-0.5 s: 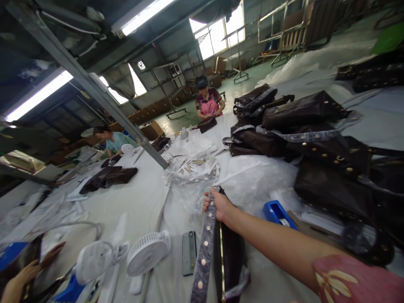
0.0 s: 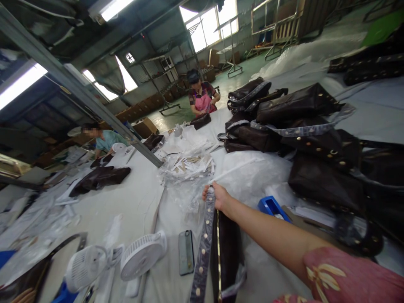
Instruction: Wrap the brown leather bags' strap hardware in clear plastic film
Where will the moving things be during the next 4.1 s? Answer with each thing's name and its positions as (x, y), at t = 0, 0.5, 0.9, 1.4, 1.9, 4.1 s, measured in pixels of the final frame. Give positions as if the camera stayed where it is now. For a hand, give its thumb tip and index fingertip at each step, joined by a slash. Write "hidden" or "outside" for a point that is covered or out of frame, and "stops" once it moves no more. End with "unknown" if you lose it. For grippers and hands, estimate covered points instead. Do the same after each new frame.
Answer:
brown leather bag with studded strap: (226, 252) (225, 253) (225, 240) (225, 234) stops
long clear plastic strap sleeve: (205, 240) (206, 234) (207, 233) (212, 191) (214, 193) (215, 195)
right hand: (213, 182)/(209, 187) (210, 198)/(208, 199) (222, 195)/(221, 198) (217, 184)/(214, 188) (217, 189)/(216, 191) (218, 192)/(213, 191)

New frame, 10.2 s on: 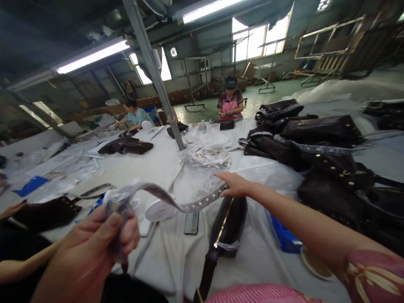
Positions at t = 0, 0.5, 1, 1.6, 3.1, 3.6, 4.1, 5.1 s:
brown leather bag with studded strap: (228, 223) (231, 214) (228, 206) (224, 197) (237, 206) (246, 204) (261, 223) (255, 221)
long clear plastic strap sleeve: (180, 206) (163, 168) (216, 178) stops
right hand: (221, 197)/(212, 175) (237, 155)/(232, 152) (246, 193)/(250, 185) (238, 213)/(234, 200) (233, 222)/(235, 231) (237, 217)/(243, 230) (314, 247)/(307, 246) (296, 205)/(293, 205)

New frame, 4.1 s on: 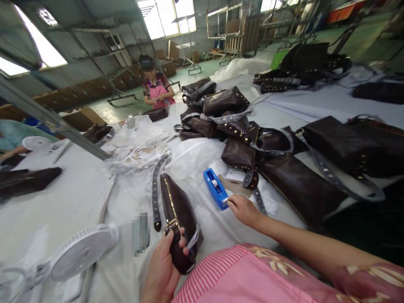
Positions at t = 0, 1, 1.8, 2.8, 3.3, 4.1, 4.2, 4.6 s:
brown leather bag with studded strap: (179, 215) (173, 216) (173, 202) (162, 201) (160, 208) (154, 211) (153, 212) (153, 215)
short clear plastic sleeve: hidden hidden hidden (179, 232) (179, 212) (167, 216) (166, 217) (160, 215)
left hand: (177, 231)/(181, 229) (173, 248)/(178, 257) (175, 220)/(179, 228) (173, 227)/(169, 226) (162, 235)/(169, 233) (164, 237)/(173, 241) (167, 237)/(175, 240) (168, 238)/(177, 240)
right hand: (228, 205)/(226, 205) (219, 174)/(218, 174) unknown

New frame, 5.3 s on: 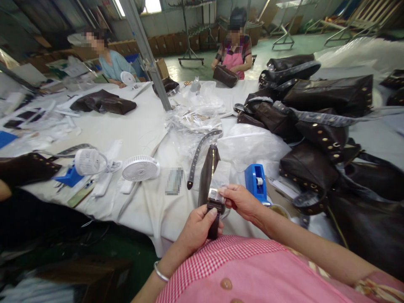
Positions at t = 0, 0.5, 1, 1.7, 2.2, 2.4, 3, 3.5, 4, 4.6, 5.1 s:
short clear plastic sleeve: (218, 181) (215, 179) (218, 181) (216, 177) (213, 176) (211, 176) (208, 176) (212, 173) (212, 175) (215, 181) (212, 189)
left hand: (217, 209)/(219, 215) (219, 204)/(221, 211) (220, 202)/(221, 211) (217, 198)/(216, 200) unknown
right hand: (219, 190)/(222, 198) (219, 193)/(222, 204) (218, 191)/(219, 200) (213, 191)/(214, 204) unknown

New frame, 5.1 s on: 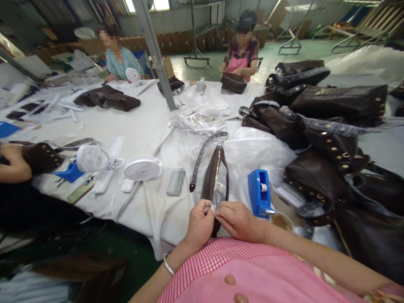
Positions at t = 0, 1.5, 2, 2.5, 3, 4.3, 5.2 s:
brown leather bag with studded strap: (216, 177) (221, 175) (222, 170) (221, 173) (216, 189) (222, 188) (225, 177)
short clear plastic sleeve: (218, 195) (213, 207) (213, 199) (216, 200) (257, 255) (250, 228) (226, 211)
left hand: (215, 208)/(215, 208) (214, 192)/(215, 199) (219, 203)/(218, 194) (226, 204)/(227, 199) (213, 233)/(215, 227) (233, 238)/(242, 225) (230, 207)/(232, 213)
right hand: (220, 216)/(221, 221) (220, 236)/(223, 238) (221, 235)/(222, 237) (230, 208)/(224, 200) (246, 256)/(232, 249) (245, 232)/(237, 228) (221, 192)/(223, 196)

